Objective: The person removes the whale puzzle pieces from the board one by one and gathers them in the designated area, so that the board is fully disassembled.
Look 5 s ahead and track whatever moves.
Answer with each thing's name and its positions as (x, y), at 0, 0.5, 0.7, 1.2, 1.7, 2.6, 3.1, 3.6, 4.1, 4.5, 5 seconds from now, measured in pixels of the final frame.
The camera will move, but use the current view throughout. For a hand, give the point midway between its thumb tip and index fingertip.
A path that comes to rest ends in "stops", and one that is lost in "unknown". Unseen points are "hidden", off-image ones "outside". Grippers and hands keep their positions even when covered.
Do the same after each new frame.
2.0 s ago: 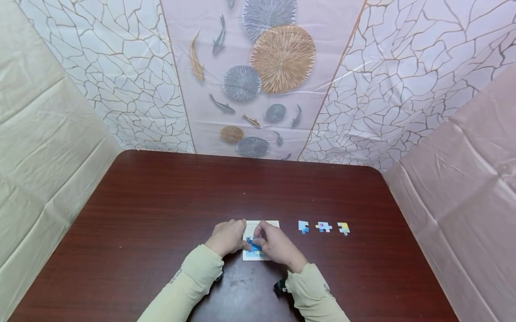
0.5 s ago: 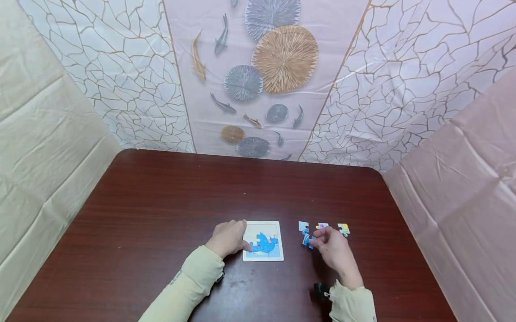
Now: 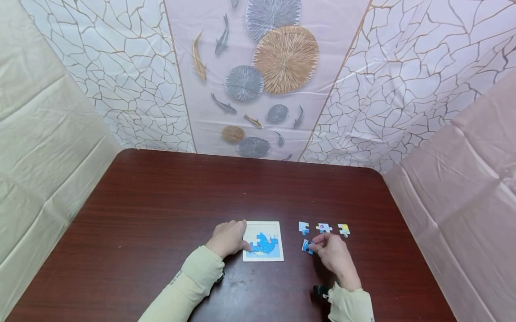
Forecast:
right hand: (316, 244) (316, 244) (315, 245) (314, 246) (314, 245) (314, 242) (283, 235) (265, 233) stops

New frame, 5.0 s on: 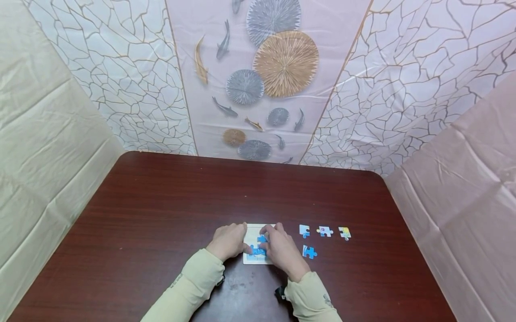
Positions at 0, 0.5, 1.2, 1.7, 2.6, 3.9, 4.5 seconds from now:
blue puzzle piece with whale body: (262, 241) (262, 240) (261, 242) (261, 242) (281, 226) (326, 245) (328, 253)
right hand: (265, 238) (267, 238) (266, 240) (266, 238) (286, 228) (333, 241) (336, 250)

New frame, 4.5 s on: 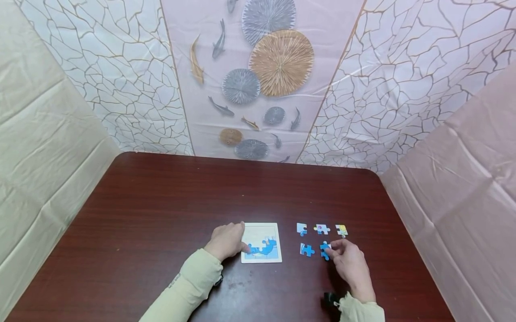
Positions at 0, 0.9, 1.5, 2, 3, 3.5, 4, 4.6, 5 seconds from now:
right hand: (333, 247) (333, 247) (334, 247) (334, 247) (303, 233) (282, 232) (275, 235) (274, 239) (275, 239)

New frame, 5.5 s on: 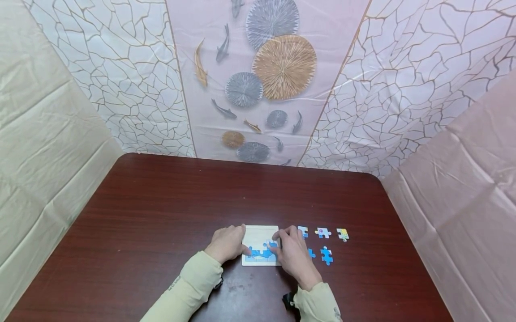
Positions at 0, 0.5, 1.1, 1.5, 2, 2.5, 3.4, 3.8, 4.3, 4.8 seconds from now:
blue and white puzzle piece with whale head: (272, 244) (272, 244) (273, 244) (273, 245) (273, 247) (273, 249) (307, 235) (330, 238) (340, 247) (342, 251)
right hand: (277, 242) (277, 243) (278, 243) (278, 246) (278, 248) (278, 249) (310, 235) (333, 237) (346, 243) (351, 249)

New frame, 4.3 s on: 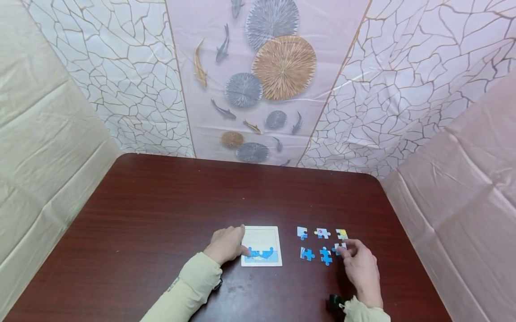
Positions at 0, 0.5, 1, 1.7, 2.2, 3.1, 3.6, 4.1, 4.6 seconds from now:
right hand: (346, 243) (350, 249) (349, 252) (348, 253) (349, 254) (304, 236) (273, 242) (260, 246) (256, 248)

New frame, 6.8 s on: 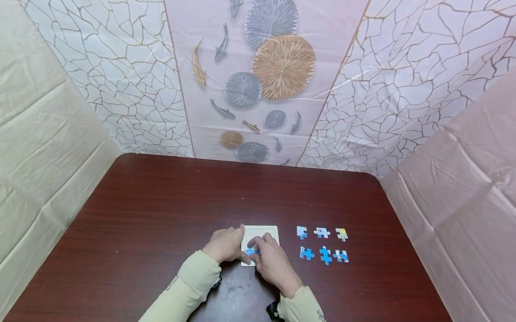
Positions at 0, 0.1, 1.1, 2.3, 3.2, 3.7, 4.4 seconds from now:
blue corner puzzle piece with water: (250, 253) (250, 253) (251, 253) (256, 250) (298, 257) (303, 269) (305, 276)
right hand: (256, 250) (256, 250) (257, 250) (261, 244) (303, 251) (307, 265) (312, 271)

